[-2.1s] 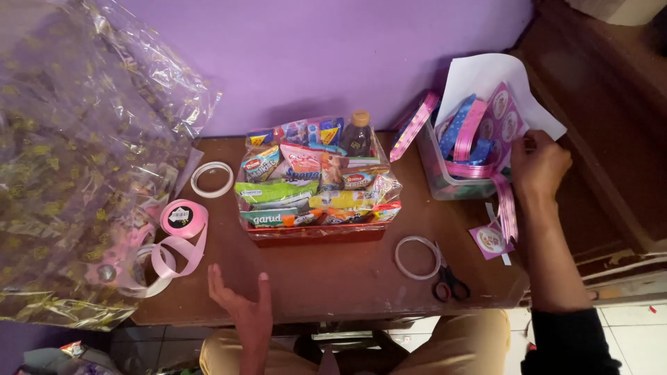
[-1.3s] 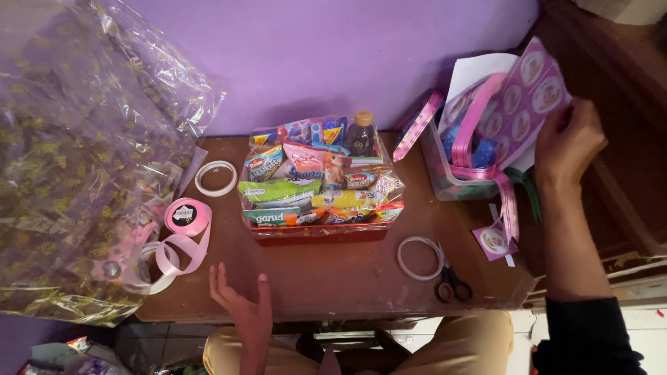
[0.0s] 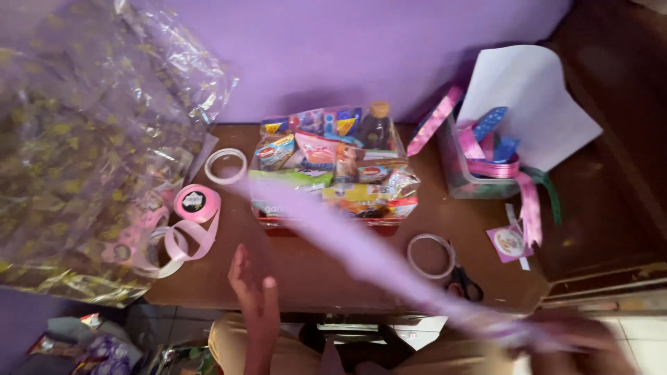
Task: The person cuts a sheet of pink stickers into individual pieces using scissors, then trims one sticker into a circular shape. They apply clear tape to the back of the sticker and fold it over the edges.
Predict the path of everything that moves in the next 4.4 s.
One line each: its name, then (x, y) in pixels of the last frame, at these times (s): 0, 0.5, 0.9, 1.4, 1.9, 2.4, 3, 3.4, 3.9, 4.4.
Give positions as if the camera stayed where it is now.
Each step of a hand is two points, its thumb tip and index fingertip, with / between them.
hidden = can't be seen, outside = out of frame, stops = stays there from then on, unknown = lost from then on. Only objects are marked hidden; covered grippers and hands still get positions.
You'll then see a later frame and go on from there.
pink sticker sheet: (380, 262) (345, 311) (345, 303) (343, 296) (347, 265) (339, 284) (346, 284) (344, 283) (342, 280) (347, 315)
black-handled scissors: (461, 279) (461, 279) (461, 279) (461, 279) (461, 279) (461, 279) (461, 279) (461, 279) (460, 271) (466, 258)
red gift box of snacks: (333, 172) (333, 172) (333, 172) (334, 162) (341, 148) stops
left hand: (266, 280)/(239, 254) (228, 287)/(209, 274) (301, 260)/(261, 238) (288, 243)/(264, 219) (278, 228)/(273, 209) (268, 267)/(241, 254) (325, 276)/(327, 261) (334, 291)/(328, 267) (339, 295)/(323, 260) (350, 293)/(338, 268)
right hand: (537, 323)/(534, 331) (398, 279)/(399, 283) (384, 257)/(408, 226) (379, 250)/(403, 220) (384, 226)/(408, 198) (397, 256)/(405, 233) (393, 255)/(396, 231) (456, 272)/(460, 250) (454, 289)/(467, 275) (461, 279)/(475, 267)

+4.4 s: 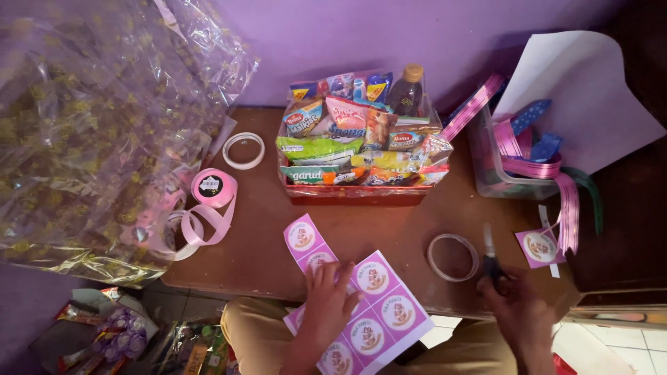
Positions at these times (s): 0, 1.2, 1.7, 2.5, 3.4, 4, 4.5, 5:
pink sticker sheet: (360, 312) (357, 313) (331, 311) (307, 292) (299, 289) (297, 282) (299, 288) (301, 289)
black-handled scissors: (491, 265) (453, 269) (422, 292) (421, 309) (421, 280) (423, 292) (424, 302) (404, 324)
left hand: (363, 291)/(352, 264) (382, 291)/(375, 293) (372, 303)/(375, 260) (350, 300)/(372, 282) (363, 287)/(366, 266) (366, 292)/(366, 265) stops
right hand: (483, 285)/(498, 273) (453, 285)/(461, 267) (423, 305)/(423, 286) (425, 327)/(420, 318) (421, 293)/(423, 275) unknown

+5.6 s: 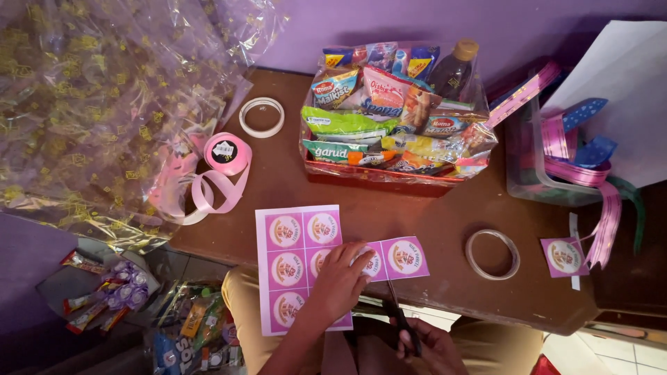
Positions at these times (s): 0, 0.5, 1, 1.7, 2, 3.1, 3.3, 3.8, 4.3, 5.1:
black-handled scissors: (400, 315) (397, 313) (395, 310) (395, 310) (395, 310) (395, 309) (394, 309) (393, 307) (392, 304) (393, 299)
right hand: (402, 336)/(391, 322) (396, 334)/(388, 320) (393, 332)/(385, 318) (391, 330)/(386, 318) (391, 331)/(386, 317) (392, 326)/(384, 315) (392, 325)/(384, 314) (390, 326)/(385, 315) (387, 317)/(389, 307) (385, 309)/(390, 302)

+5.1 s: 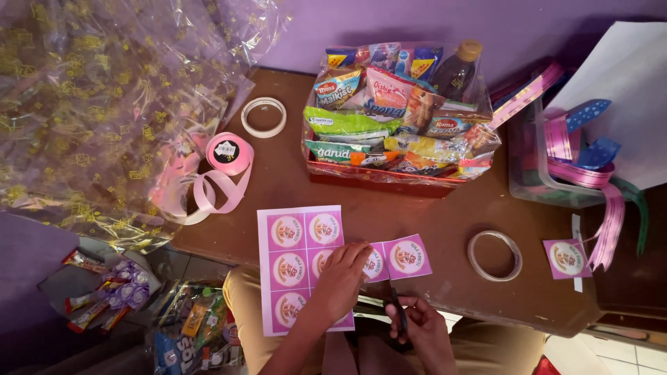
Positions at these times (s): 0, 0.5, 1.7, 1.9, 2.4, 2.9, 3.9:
black-handled scissors: (395, 300) (395, 299) (394, 290) (393, 288) (391, 282) (390, 277) (410, 270)
right hand: (387, 310)/(392, 303) (390, 307)/(392, 301) (385, 295)/(388, 290) (386, 295)/(390, 290) (383, 288)/(388, 285) (383, 283)/(388, 281) (394, 287)/(405, 268)

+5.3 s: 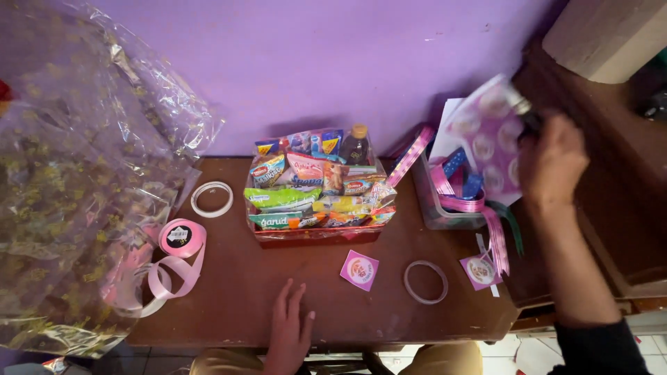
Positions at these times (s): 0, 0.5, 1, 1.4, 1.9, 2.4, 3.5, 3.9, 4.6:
pink sticker sheet: (493, 138) (479, 156) stops
black-handled scissors: (526, 117) (531, 140) (429, 269) (375, 265) (357, 276) (358, 269) (353, 290) (337, 296) (310, 311)
single square pink sticker: (360, 270) (358, 274) (351, 261) (319, 271) (287, 286) (271, 290) (282, 252) (250, 249) (189, 292)
left hand: (310, 312)/(304, 286) (362, 287)/(338, 259) (351, 278)/(340, 245) (328, 294)/(315, 250) (325, 286)/(330, 287) (328, 288)/(329, 283) (322, 275)/(323, 279) (302, 268)/(304, 266) (275, 283)/(270, 272)
right hand: (537, 144)/(547, 119) (529, 164)/(548, 141) (419, 269)/(424, 255) (364, 284)/(370, 266) (344, 296)/(350, 279) (347, 287)/(350, 270) (346, 311)/(350, 294) (329, 324)/(328, 304) (302, 339)/(298, 320)

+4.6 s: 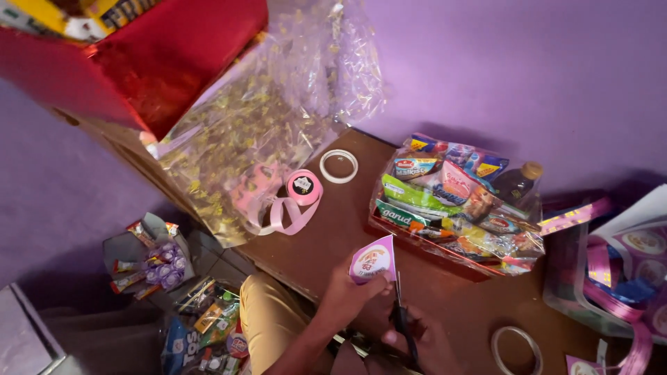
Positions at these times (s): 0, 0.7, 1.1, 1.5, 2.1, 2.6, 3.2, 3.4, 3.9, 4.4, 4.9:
black-handled scissors: (400, 315) (404, 318) (413, 321) (415, 321) (419, 322) (422, 322) (422, 319) (420, 318) (421, 324) stops
single square pink sticker: (373, 261) (380, 268) (390, 270) (395, 270) (398, 270) (403, 275) (402, 274) (400, 275) (402, 284) stops
left hand: (389, 275)/(385, 262) (393, 284)/(382, 280) (406, 285)/(397, 275) (413, 286)/(404, 276) (416, 289)/(406, 275) (419, 292)/(412, 277) (419, 291)/(412, 270) (407, 272)/(406, 272) (409, 279)/(407, 279) stops
right hand: (385, 335)/(384, 315) (387, 339)/(385, 322) (396, 339)/(391, 318) (397, 338)/(397, 321) (398, 339)/(400, 322) (401, 336)/(402, 314) (400, 333)/(403, 319) (400, 333)/(404, 321) stops

